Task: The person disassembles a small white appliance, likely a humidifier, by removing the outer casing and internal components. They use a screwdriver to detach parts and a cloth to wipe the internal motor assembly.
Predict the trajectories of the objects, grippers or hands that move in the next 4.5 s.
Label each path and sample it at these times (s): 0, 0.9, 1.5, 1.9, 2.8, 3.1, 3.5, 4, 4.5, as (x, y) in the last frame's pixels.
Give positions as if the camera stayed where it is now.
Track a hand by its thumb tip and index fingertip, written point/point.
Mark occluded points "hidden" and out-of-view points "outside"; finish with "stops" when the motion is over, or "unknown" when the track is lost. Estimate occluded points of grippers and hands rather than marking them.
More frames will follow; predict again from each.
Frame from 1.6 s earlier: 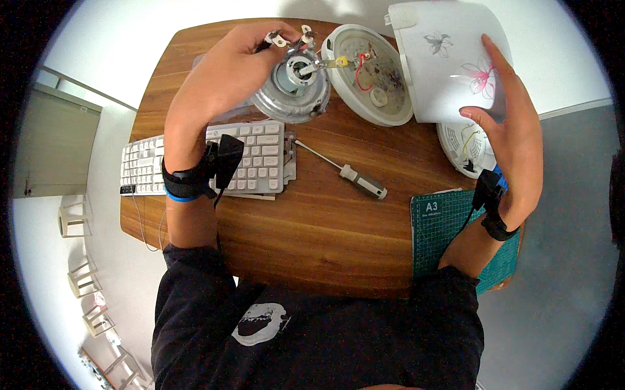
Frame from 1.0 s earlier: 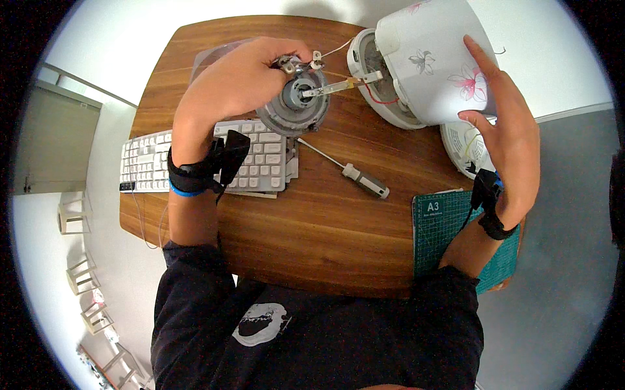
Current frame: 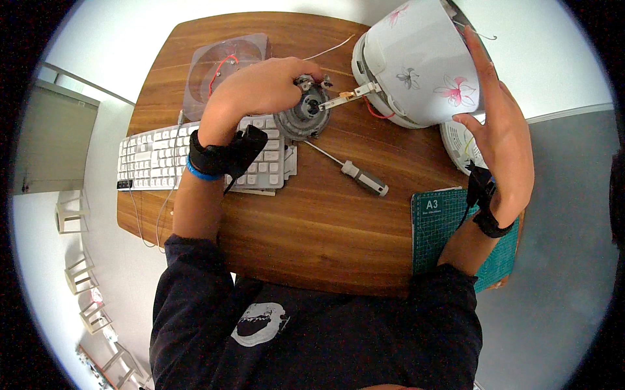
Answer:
white floral appliance casing: (422, 64) (421, 67) (421, 69) (424, 67) (438, 75) stops
round metal heating plate with lever: (304, 110) (327, 128) (330, 130) (332, 130) (329, 129) (329, 130) (325, 127) (324, 126) (321, 121)
left hand: (294, 89)/(316, 77) (360, 105)/(380, 80) (361, 115)/(368, 94) (354, 113)/(364, 89) (335, 124)/(348, 109) (338, 120)/(350, 105) (342, 114)/(350, 101) (339, 110)/(348, 96) (327, 95)/(353, 74)
right hand: (464, 115)/(465, 37) (460, 116)/(463, 41) (459, 118)/(463, 42) (461, 115)/(470, 41) (472, 122)/(467, 58) (471, 125)/(469, 63) (448, 93)/(445, 59) (456, 98)/(452, 58) (450, 110)/(440, 69)

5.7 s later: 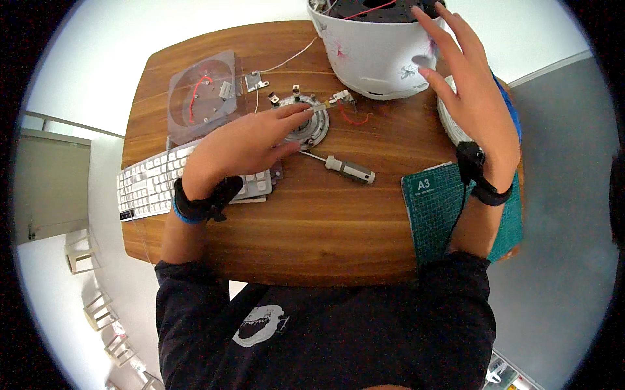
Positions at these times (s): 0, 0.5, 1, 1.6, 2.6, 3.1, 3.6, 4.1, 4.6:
round metal heating plate with lever: (307, 122) (311, 119) (312, 122) (296, 105) (302, 109) (307, 125) (308, 133) (317, 129) (318, 112)
blue cloth: (510, 109) (498, 100) (505, 106) (344, 128) (368, 144) (374, 147) (376, 152) (402, 160) (409, 158)
left hand: (293, 145)/(312, 111) (296, 148)/(314, 110) (300, 149)/(318, 113) (295, 142)/(315, 109) (296, 137)/(320, 107) (314, 119)/(324, 101) (310, 120)/(321, 101) (314, 132)/(320, 118) (325, 143)/(346, 127)
right hand: (428, 65)/(424, 11) (497, 104)/(506, 95) (527, 105)/(533, 93) (335, 147)/(324, 118) (338, 149)/(335, 124) (338, 147)/(329, 121) (346, 156)/(337, 126) (418, 154)/(400, 128) (427, 139)/(416, 118)

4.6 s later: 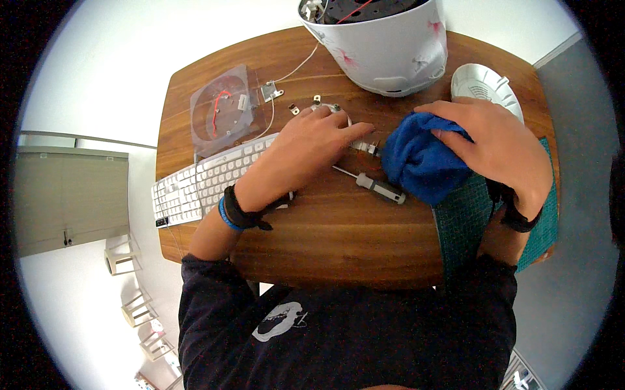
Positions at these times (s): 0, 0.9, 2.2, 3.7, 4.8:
round metal heating plate with lever: (330, 117) (318, 131) (306, 137) (330, 152) (328, 144)
blue cloth: (425, 156) (406, 143) (375, 122) (378, 148) (402, 122)
left hand: (341, 148)/(360, 129) (305, 138)/(307, 112) (300, 133)/(295, 93) (323, 161)/(336, 146) (313, 156)/(327, 141)
right hand: (442, 133)/(428, 112) (452, 117)/(431, 108) (361, 138)/(336, 115) (391, 169)/(363, 151) (385, 151)/(364, 136)

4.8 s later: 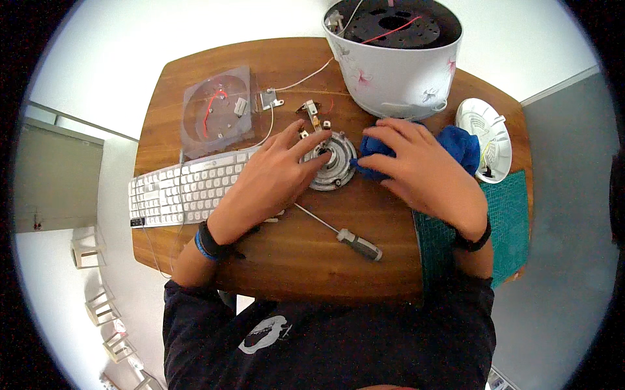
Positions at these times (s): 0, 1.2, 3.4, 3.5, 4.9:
white floral appliance casing: (394, 57) (399, 63) (411, 102) stops
gray-handled screwdriver: (348, 237) (334, 233) (438, 116) stops
blue cloth: (415, 151) (411, 170) stops
white control panel with wires: (334, 21) (326, 54) (333, 89) (333, 89) (339, 84)
left hand: (310, 172)/(326, 158) (357, 140)/(399, 97) (330, 109)/(338, 45) (330, 109)/(338, 45) (365, 129)/(354, 37)
right hand: (386, 175)/(368, 159) (353, 242)/(342, 225) (453, 132)/(454, 108) (453, 133)/(454, 108) (453, 129)/(447, 104)

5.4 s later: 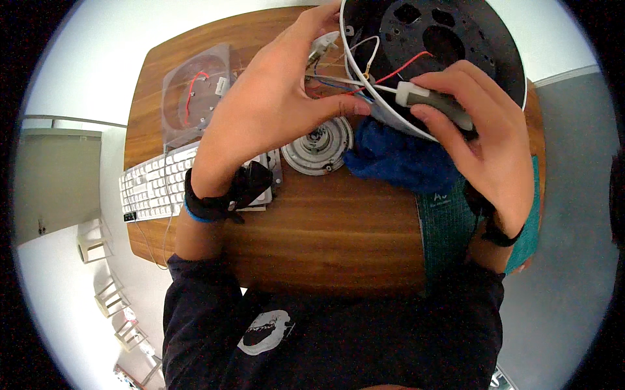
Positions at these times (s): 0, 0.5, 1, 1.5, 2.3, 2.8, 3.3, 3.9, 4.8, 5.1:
white floral appliance casing: (432, 58) (429, 52) (429, 45) (426, 41) (423, 40) (441, 51) (444, 45) stops
gray-handled screwdriver: (408, 95) (454, 83) (495, 69) (519, 69) (445, 85) (490, 43) (554, 90) (353, 99) (357, 85) (357, 85)
white control panel with wires: (320, 51) (313, 66) (304, 70) (304, 75) hidden hidden (246, 77) stops
left hand: (374, 111)/outside (336, 81)/outside (316, 71)/(341, 18) (318, 73)/(312, 62) (244, 40)/(259, 35) (283, 63)/(289, 38) (308, 126)/(329, 107) (309, 117)/(314, 112) stops
right hand: (422, 111)/(423, 84) (474, 102)/(495, 56) (507, 78)/(558, 39) unknown

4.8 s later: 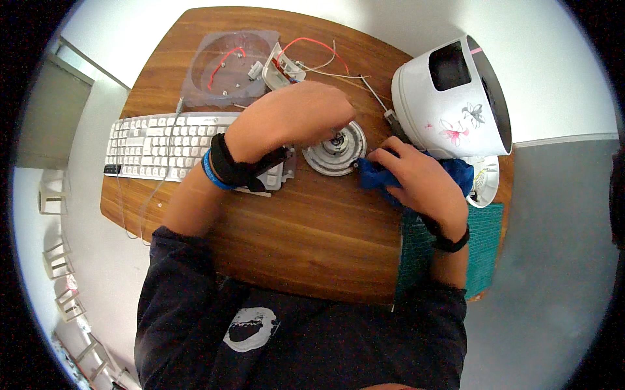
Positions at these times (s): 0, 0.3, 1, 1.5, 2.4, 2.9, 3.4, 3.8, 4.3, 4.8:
round metal heating plate with lever: (334, 146) (336, 146) (334, 145) (326, 144) (329, 147) (333, 149) (335, 156) (326, 158) stops
blue cloth: (405, 174) (412, 178) (391, 175) (377, 175) (376, 177) (375, 178) (379, 160) (370, 156) (374, 172) (370, 169)
left hand: (332, 127)/(333, 120) (332, 127)/(335, 120) (312, 123)/(320, 101) (303, 128)/(310, 109) (311, 135)/(340, 133) (311, 140)/(353, 91) (324, 155)/(357, 102) (320, 158)/(352, 119) (307, 152)/(322, 127) (312, 151)/(326, 128)
right hand: (389, 188)/(371, 157) (403, 186)/(391, 157) (387, 155)/(383, 116) (360, 172)/(353, 133) (361, 175)/(351, 138) (362, 183)/(351, 145) (381, 168)/(373, 123) (363, 186)/(351, 134) (379, 195)/(360, 149) (377, 192)/(356, 145)

